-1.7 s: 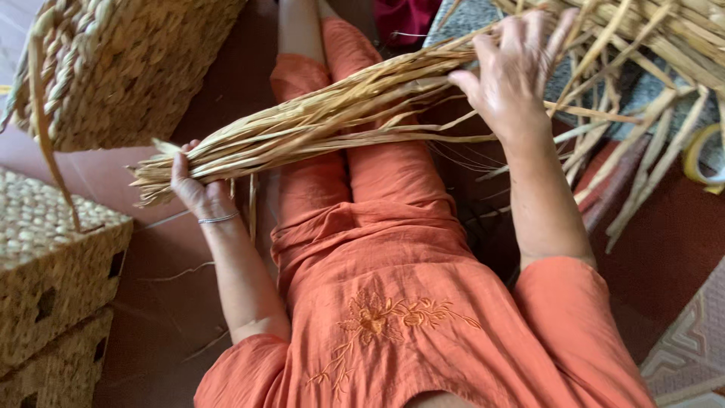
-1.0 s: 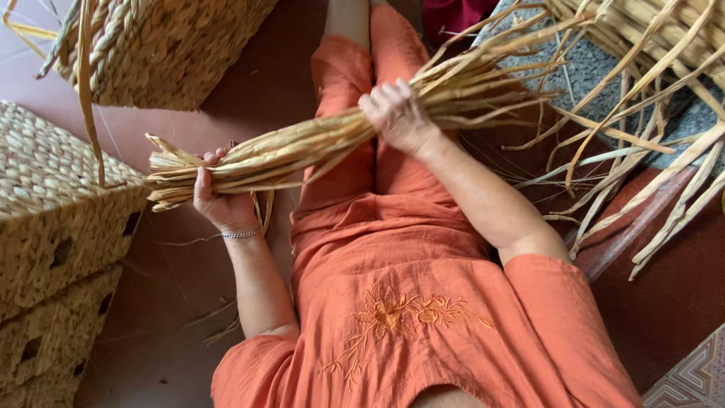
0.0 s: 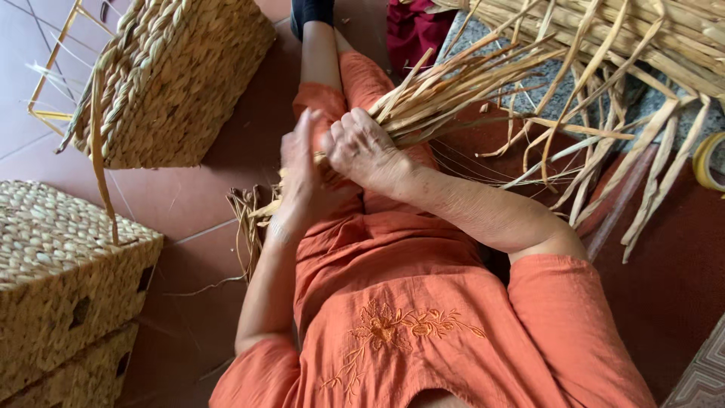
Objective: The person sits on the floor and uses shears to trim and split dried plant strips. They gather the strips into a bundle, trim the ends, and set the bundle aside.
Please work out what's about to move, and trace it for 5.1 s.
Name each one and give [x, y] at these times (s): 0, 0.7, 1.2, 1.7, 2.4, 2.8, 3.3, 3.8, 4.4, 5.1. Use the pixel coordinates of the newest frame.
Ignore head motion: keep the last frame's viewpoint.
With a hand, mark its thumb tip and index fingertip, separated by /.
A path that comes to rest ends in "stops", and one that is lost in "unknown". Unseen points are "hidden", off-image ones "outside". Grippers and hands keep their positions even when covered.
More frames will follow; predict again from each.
bundle of dried plant strips: [379, 125] [341, 136] [356, 144] [375, 125] [337, 139] [324, 149] [335, 133] [343, 131] stops
dark metal shears: hidden hidden hidden hidden [469, 242] [469, 242] [477, 228] [493, 157] [489, 99] [488, 98]
left hand: [348, 184]/[306, 121] [343, 159]/[332, 141] [361, 187]/[330, 116] [390, 145]/[392, 127] [344, 130]/[347, 138] [331, 139]/[335, 146] [341, 125]/[343, 135] [351, 124]/[361, 135] [351, 132]/[357, 140] [350, 136]/[356, 144]
right hand: [343, 141]/[342, 136] [352, 132]/[342, 100] [362, 109]/[361, 105] [374, 123]/[380, 92] [515, 224]/[520, 222] [485, 257]/[490, 241] [489, 248]/[500, 223] [490, 184]/[488, 146] [478, 135]/[484, 77] [481, 126]/[480, 80]

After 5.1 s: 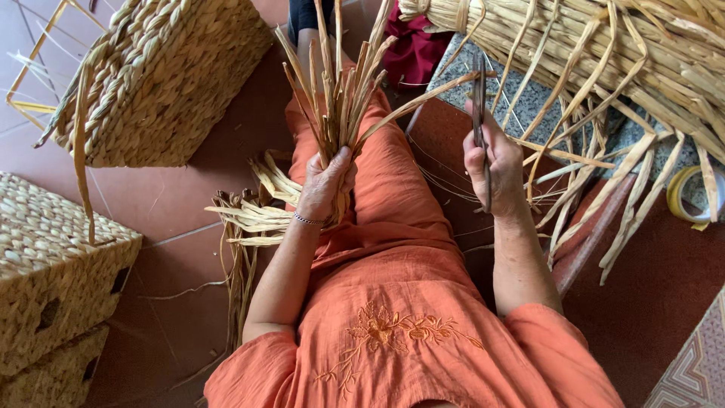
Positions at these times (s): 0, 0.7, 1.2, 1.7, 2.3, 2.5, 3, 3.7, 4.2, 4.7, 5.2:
bundle of dried plant strips: [336, 150] [331, 151] [331, 151] [332, 150] [348, 155] [350, 155] [348, 148] [342, 154] [346, 153] [359, 163] [355, 159]
dark metal shears: [481, 130] [439, 162] [424, 159] [432, 170] [413, 162] [415, 162] [423, 152] [427, 169] [452, 147] [451, 148] [461, 148]
left hand: [344, 150]/[350, 158] [346, 150]/[344, 157] [349, 151]/[346, 161] [352, 150]/[351, 154] [368, 158]/[366, 156] [369, 160]/[368, 157] [362, 152]/[361, 159] [361, 157]/[358, 162] [366, 159]/[361, 158] [378, 174]/[379, 163] [370, 163]/[370, 163]
right hand: [472, 153]/[472, 108] [431, 180]/[434, 135] [417, 172]/[420, 136] [422, 180]/[427, 144] [400, 175]/[409, 131] [404, 172]/[410, 133] [419, 172]/[414, 153] [421, 185]/[420, 146] [454, 170]/[440, 137] [437, 160]/[448, 118] [456, 172]/[439, 142]

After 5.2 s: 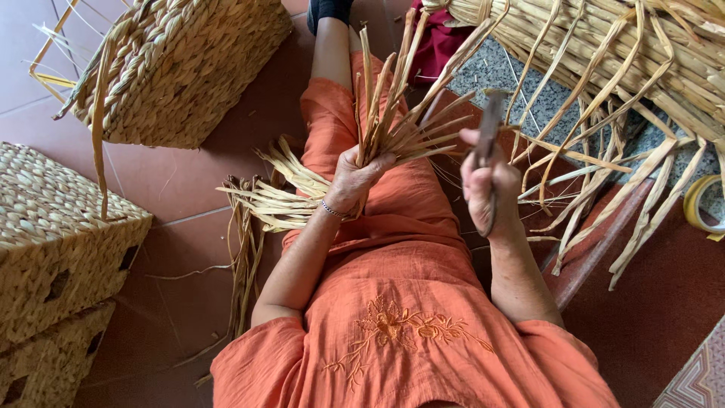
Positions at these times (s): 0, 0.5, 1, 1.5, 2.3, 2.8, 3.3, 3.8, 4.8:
dark metal shears: [487, 147] [456, 152] [466, 148] [416, 164] [415, 176] [412, 179] [418, 176] [417, 151] [420, 158]
left hand: [387, 158]/[387, 157] [393, 165]/[395, 160] [373, 143]/[383, 143] [372, 148]/[385, 134] [360, 134]/[378, 146] [376, 145]/[382, 145] [368, 135]/[375, 136] [373, 142]/[387, 148] [376, 143]/[390, 157]
right hand: [477, 172]/[461, 140] [434, 166]/[452, 132] [454, 167]/[449, 143] [396, 191]/[421, 137] [401, 186]/[410, 150] [395, 192]/[410, 150] [405, 190]/[409, 157] [407, 159]/[407, 141] [407, 166]/[412, 142]

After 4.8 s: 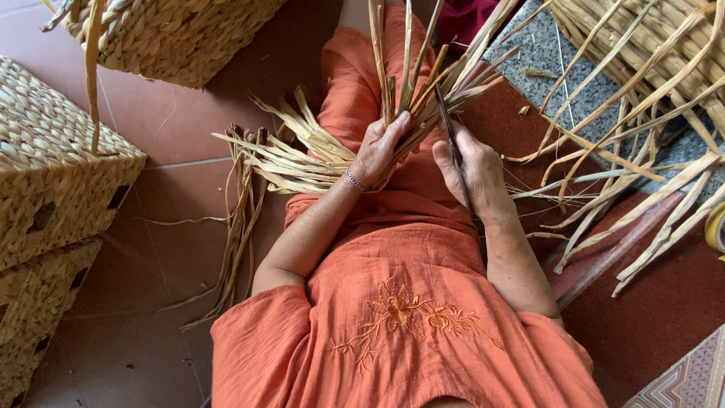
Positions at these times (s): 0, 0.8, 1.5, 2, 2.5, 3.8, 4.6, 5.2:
bundle of dried plant strips: [401, 122] [403, 123] [403, 123] [406, 123] [406, 129] [420, 134] [411, 130] [407, 124]
dark metal shears: [451, 138] [455, 146] [460, 137] [470, 132] [474, 136] [464, 127] [468, 137] [444, 145]
left hand: [403, 113]/[415, 131] [411, 118]/[416, 122] [414, 121]/[420, 119] [414, 124]/[422, 125] [417, 133]/[425, 129] [429, 140]/[434, 132] [411, 120]/[426, 107] [409, 118]/[409, 113]
right hand: [438, 145]/[444, 118] [433, 155]/[457, 115] [451, 150]/[452, 127] [456, 140]/[467, 113] [455, 141]/[473, 116] [441, 140]/[468, 104] [459, 150]/[450, 124] [420, 160]/[448, 125]

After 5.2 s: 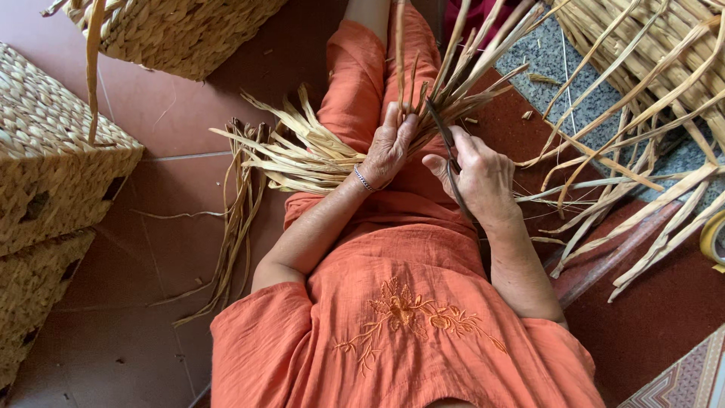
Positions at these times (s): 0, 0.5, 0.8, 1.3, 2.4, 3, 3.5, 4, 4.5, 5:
left hand: [412, 118]/[413, 114] [420, 126]/[421, 112] [415, 123]/[420, 110] [415, 122]/[419, 111] [414, 126]/[415, 114] [416, 126]/[415, 115] [414, 125]/[410, 121] [411, 124]/[413, 113] [414, 112]/[412, 106] [420, 114]/[422, 99]
right hand: [423, 161]/[451, 127] [422, 159]/[450, 127] [421, 159]/[449, 128] [426, 158]/[441, 133] [423, 165]/[454, 129] [427, 163]/[444, 131] [422, 167]/[451, 129] [426, 160]/[441, 132] [441, 157]/[442, 129] [428, 161]/[462, 116]

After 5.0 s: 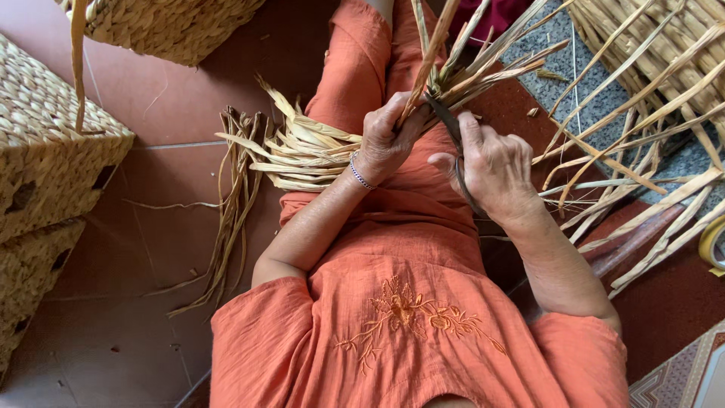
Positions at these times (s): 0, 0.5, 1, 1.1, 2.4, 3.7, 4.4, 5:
bundle of dried plant strips: [408, 116] [404, 117] [387, 112] [386, 107] [358, 97] [376, 111] [397, 108] [399, 107]
dark metal shears: [455, 138] [576, 106] [542, 142] [531, 138] [456, 137] [572, 75] [545, 81] [563, 74]
left hand: [422, 107]/[425, 92] [416, 108]/[413, 101] [418, 114]/[410, 90] [402, 101]/[404, 105] [368, 87]/[381, 80] [393, 112]/[405, 108] [423, 114]/[422, 112] [426, 111]/[424, 107]
right hand: [430, 156]/[465, 111] [613, 138]/[541, 102] [541, 163]/[515, 125] [523, 154]/[506, 123] [456, 157]/[440, 124] [586, 87]/[536, 67] [501, 123]/[549, 40] [537, 110]/[539, 64]

